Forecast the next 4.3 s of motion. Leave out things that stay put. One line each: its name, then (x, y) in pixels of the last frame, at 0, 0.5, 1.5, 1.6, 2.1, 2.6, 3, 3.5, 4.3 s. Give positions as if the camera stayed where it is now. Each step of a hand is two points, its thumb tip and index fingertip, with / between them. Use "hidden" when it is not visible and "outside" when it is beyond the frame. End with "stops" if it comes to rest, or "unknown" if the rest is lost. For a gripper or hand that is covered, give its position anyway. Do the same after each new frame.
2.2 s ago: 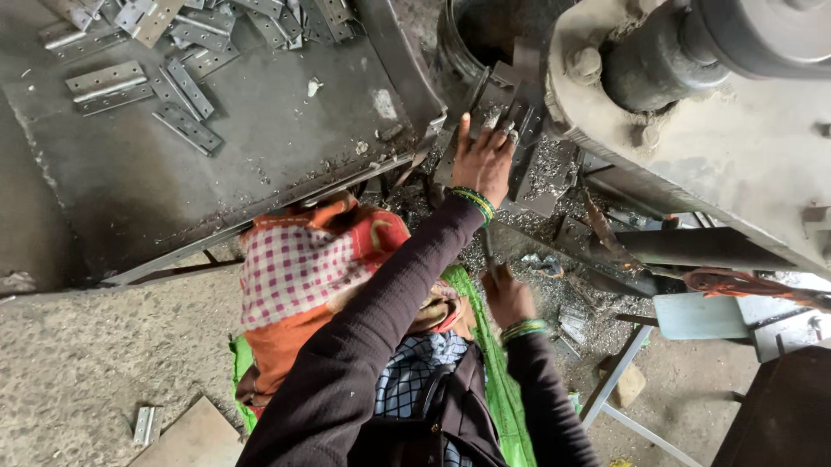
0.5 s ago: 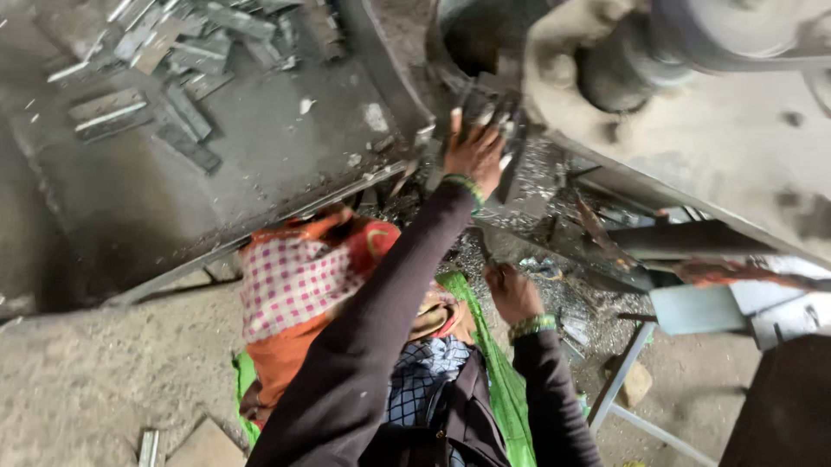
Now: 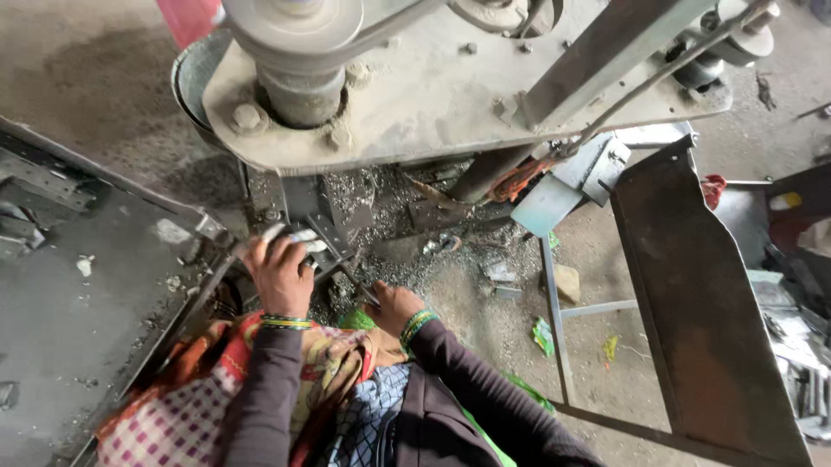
bent metal lever handle: (362, 288) (366, 291) (360, 287) (361, 285) (365, 279) (365, 286) (363, 270) stops
steel butt hinge: (299, 243) (316, 216) (304, 205) (303, 204) (306, 197) (304, 199) (303, 190) (300, 183) (297, 172)
left hand: (308, 259)/(302, 243) (338, 243)/(319, 206) (326, 237)/(295, 201) (325, 236)/(295, 201) (317, 224)/(295, 199) (311, 233)/(299, 208) (309, 224)/(297, 196) (304, 218)/(297, 192) (304, 202)/(298, 187)
right hand: (365, 305)/(380, 293) (365, 304)/(377, 292) (364, 309)/(371, 298) (363, 306)/(368, 297) (380, 309)/(367, 295) (371, 302)/(380, 295) (375, 289)/(384, 285) stops

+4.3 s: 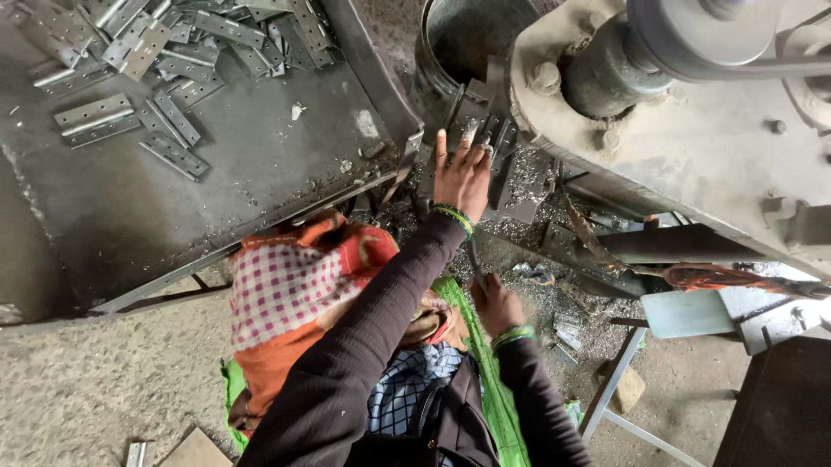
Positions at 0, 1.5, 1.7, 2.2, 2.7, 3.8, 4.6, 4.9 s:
steel butt hinge: (491, 143) (477, 151) (398, 168) hidden hidden hidden hidden hidden
steel butt hinge: (174, 156) (174, 156) (174, 156) (157, 135) (179, 164) (198, 165) (466, 185) (478, 177)
left hand: (478, 172)/(482, 156) (484, 191)/(488, 156) (408, 191)/(406, 176) (205, 164)/(172, 143) (207, 185)/(167, 171) (208, 180)/(196, 173) (469, 207)/(456, 170) (483, 211)/(474, 174)
right hand: (473, 284)/(481, 287) (482, 277)/(493, 270) (484, 272)/(496, 262) (480, 269)/(491, 267) (476, 274)/(489, 268) (473, 280)/(485, 272) (470, 284)/(483, 279) (476, 281)/(492, 279)

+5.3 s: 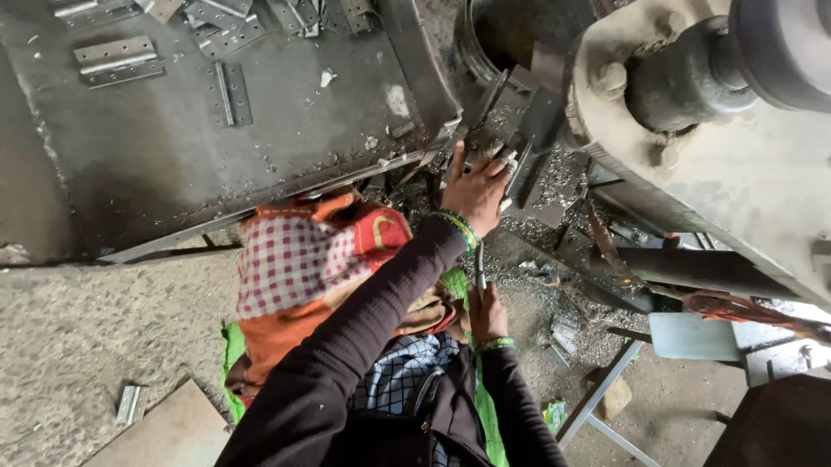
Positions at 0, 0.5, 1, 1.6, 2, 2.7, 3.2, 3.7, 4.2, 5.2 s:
bent metal lever handle: (480, 270) (484, 267) (482, 270) (479, 274) (493, 259) (482, 266) (494, 260) (493, 266) (499, 279) (493, 258)
steel butt hinge: (510, 169) (515, 161) (519, 153) (518, 150) (521, 142) (531, 127) (522, 142) (505, 190) (518, 178) (516, 162)
left hand: (494, 202)/(506, 166) (498, 189)/(512, 157) (504, 182)/(517, 153) (500, 186)/(514, 157) (507, 174)/(519, 148) (518, 154)/(527, 132) (522, 175)/(524, 137) (488, 205)/(500, 200) (521, 226)/(526, 193) (501, 193)/(508, 162)
right hand: (469, 289)/(473, 289) (475, 290)/(479, 286) (478, 287)/(486, 286) (474, 288)/(481, 284) (484, 286)/(494, 285) (477, 286)/(483, 289) (488, 280)/(499, 285) (485, 282)/(496, 287) (485, 282)/(495, 281) (494, 284)/(498, 280)

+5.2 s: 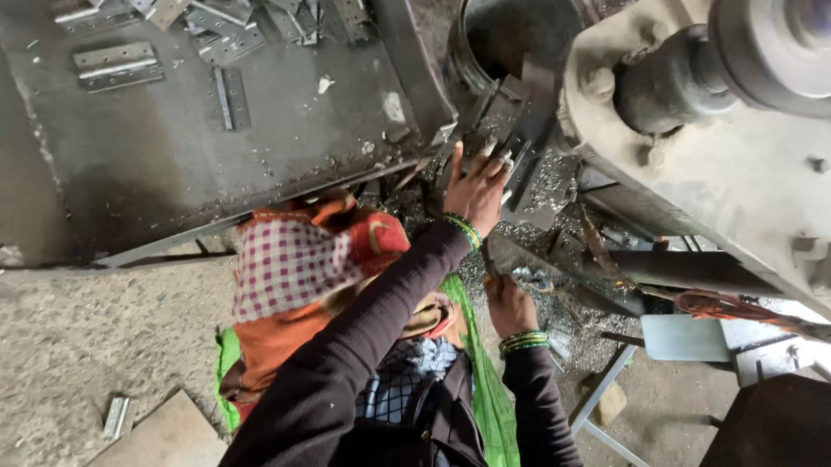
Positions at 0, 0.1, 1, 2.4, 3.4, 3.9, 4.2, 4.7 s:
steel butt hinge: (510, 166) (515, 158) (517, 146) (518, 142) (526, 134) (504, 161) (362, 124) outside
steel butt hinge: (226, 99) (226, 99) (226, 99) (226, 99) (226, 99) (226, 99) (226, 99) (195, 67)
left hand: (495, 196)/(502, 166) (498, 195)/(506, 161) (502, 179)/(512, 158) (498, 183)/(505, 165) (508, 166)/(513, 146) (497, 211)/(508, 167) (364, 156)/(369, 137) (233, 83)/(218, 69)
right hand: (490, 287)/(494, 284) (491, 289)/(491, 278) (474, 287)/(479, 293) (484, 286)/(490, 286) (467, 291)/(477, 288) (483, 285)/(494, 287) (483, 279)/(496, 279) (479, 275)/(493, 279)

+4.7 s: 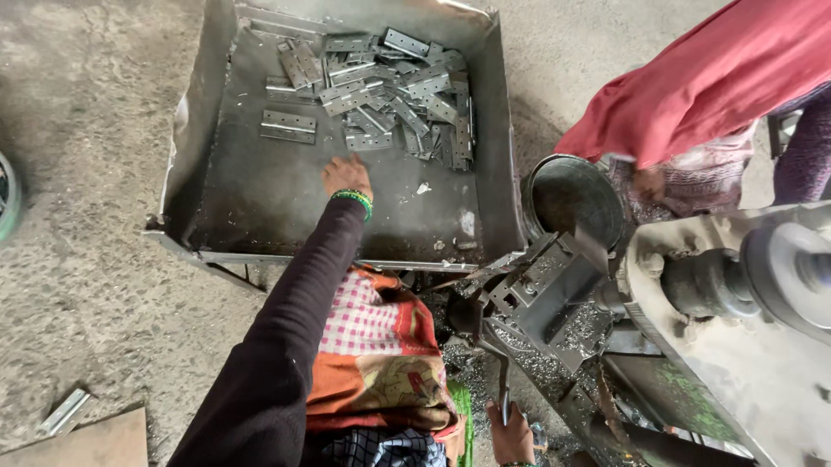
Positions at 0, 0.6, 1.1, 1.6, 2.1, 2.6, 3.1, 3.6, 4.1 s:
steel butt hinge: (339, 152) (366, 218) (365, 217) (371, 215) (379, 229) (380, 230) (383, 239) (377, 243) (420, 240)
left hand: (357, 170)/(351, 157) (361, 227)/(349, 211) (359, 220)/(357, 197) (374, 221)/(375, 198) (368, 230)/(370, 216) (385, 234)/(387, 217) (384, 238)/(390, 232) (364, 242)/(372, 229) (405, 247)/(409, 229)
right hand: (489, 403)/(499, 412) (490, 402)/(499, 406) (489, 401)/(498, 406) (483, 409)/(489, 400) (489, 401)/(499, 410) (490, 411)/(488, 400) (491, 404)/(501, 410) (491, 405)/(501, 415) (486, 411)/(485, 399)

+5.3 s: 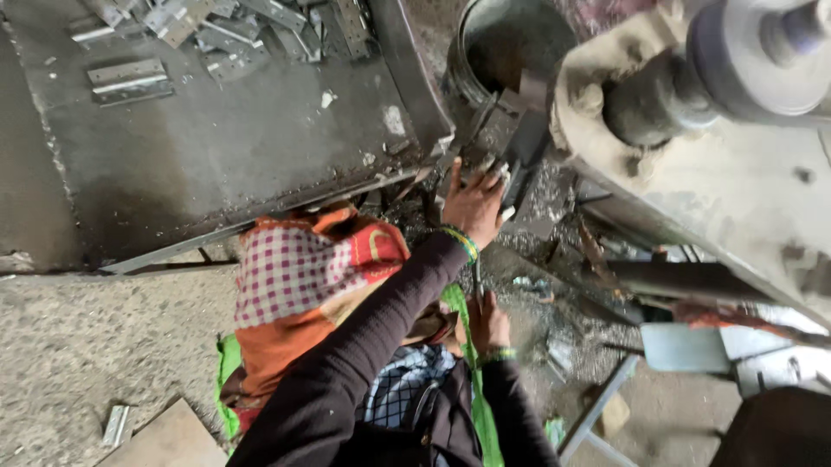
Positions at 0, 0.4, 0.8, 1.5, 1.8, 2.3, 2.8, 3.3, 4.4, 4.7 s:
steel butt hinge: (497, 185) (505, 183) (501, 183) (509, 170) (506, 167) (517, 150) (519, 148) (521, 138) (515, 225) (507, 188)
left hand: (502, 214)/(501, 179) (491, 217)/(500, 181) (487, 210)/(499, 177) (493, 204)/(506, 173) (490, 205)/(505, 172) (499, 191)/(510, 161) (497, 187)/(514, 155) (504, 179)/(515, 152) (499, 222)/(507, 218) (523, 228)/(513, 196)
right hand: (468, 300)/(477, 300) (485, 297)/(485, 287) (478, 295)/(486, 299) (485, 294)/(493, 299) (464, 299)/(472, 304) (475, 298)/(479, 302) (478, 296)/(489, 298) (484, 294)/(492, 293) stops

